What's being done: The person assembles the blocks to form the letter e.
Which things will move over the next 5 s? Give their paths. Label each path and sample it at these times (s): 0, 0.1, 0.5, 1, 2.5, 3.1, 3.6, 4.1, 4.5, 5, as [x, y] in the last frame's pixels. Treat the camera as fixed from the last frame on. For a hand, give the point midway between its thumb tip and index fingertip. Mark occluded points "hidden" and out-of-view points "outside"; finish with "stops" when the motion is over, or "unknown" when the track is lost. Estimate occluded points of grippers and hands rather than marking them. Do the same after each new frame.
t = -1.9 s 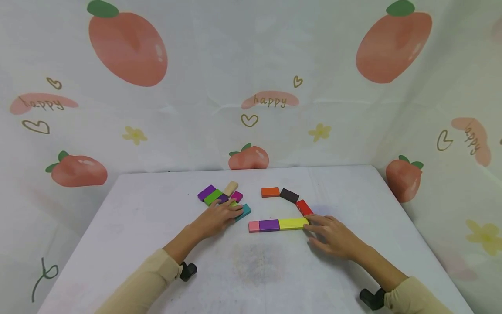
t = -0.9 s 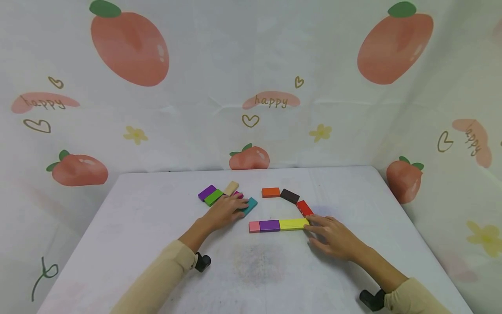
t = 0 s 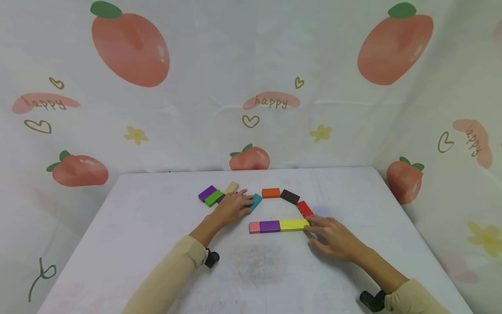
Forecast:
lime rectangular block: hidden hidden hidden hidden [232, 208] [233, 214] [236, 217] [241, 218] [245, 218] [246, 218]
left hand: [251, 208] [251, 208] [252, 207] [252, 207] [224, 211] [226, 219] [232, 222] [237, 224] stops

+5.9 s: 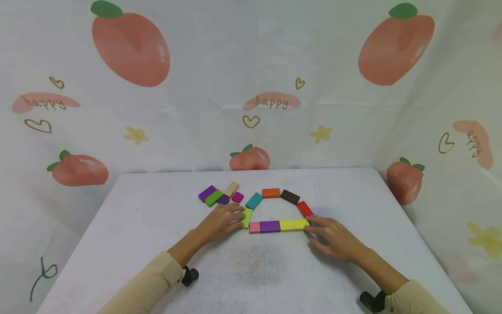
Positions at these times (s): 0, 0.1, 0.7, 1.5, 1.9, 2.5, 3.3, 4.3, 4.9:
green rectangular block: [213, 198] [213, 198] [213, 198] [213, 198] [213, 198] [214, 198] [213, 204] [222, 226] [228, 236]
left hand: [242, 224] [243, 223] [243, 224] [235, 214] [213, 201] [207, 205] [204, 210] [210, 230] [221, 244]

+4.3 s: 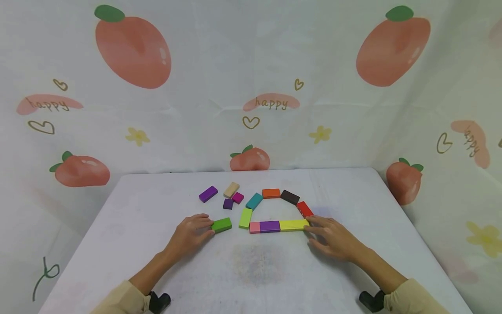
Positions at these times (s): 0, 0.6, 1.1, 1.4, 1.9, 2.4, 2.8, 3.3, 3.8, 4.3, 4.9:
green rectangular block: [222, 225] [228, 235] [234, 240] [237, 241] [242, 241] [245, 241] stops
left hand: [210, 230] [221, 243] [226, 247] [230, 249] [237, 250] [241, 251] [241, 250] [242, 249] [242, 248] [226, 215] [199, 191]

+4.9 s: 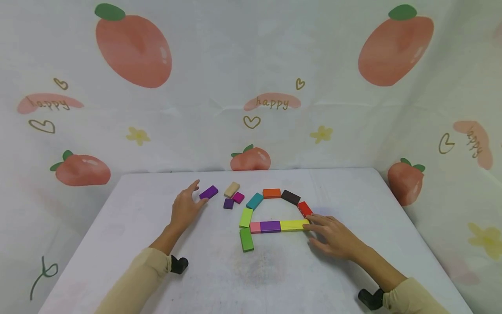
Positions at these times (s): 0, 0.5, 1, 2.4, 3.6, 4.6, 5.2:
purple rectangular block: [209, 194] [209, 193] [208, 195] [248, 231] [263, 263] stops
left hand: [199, 191] [198, 191] [197, 191] [239, 226] [254, 267] [250, 264] [250, 264]

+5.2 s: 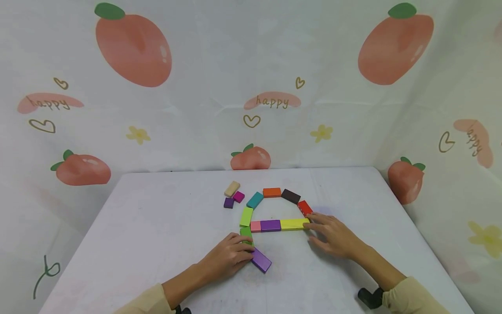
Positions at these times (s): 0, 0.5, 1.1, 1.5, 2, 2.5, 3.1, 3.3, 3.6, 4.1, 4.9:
natural wood rectangular block: [232, 188] [232, 188] [232, 188] [232, 188] [233, 188] [229, 189] [222, 192] [225, 193] [240, 203] [262, 228] [284, 260]
left hand: [251, 263] [248, 252] [228, 201] [226, 190] [228, 191] [221, 192] [214, 193] [217, 194] [232, 203] [255, 226] [278, 257]

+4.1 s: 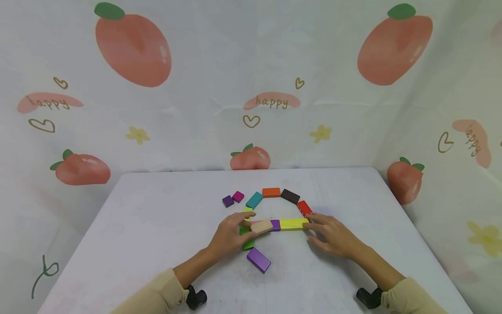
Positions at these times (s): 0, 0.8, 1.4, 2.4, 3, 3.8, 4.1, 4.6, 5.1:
natural wood rectangular block: [261, 228] [283, 260] [284, 268] stops
left hand: [254, 226] [278, 257] [279, 264] [278, 266] [278, 266] [238, 204] [228, 197] stops

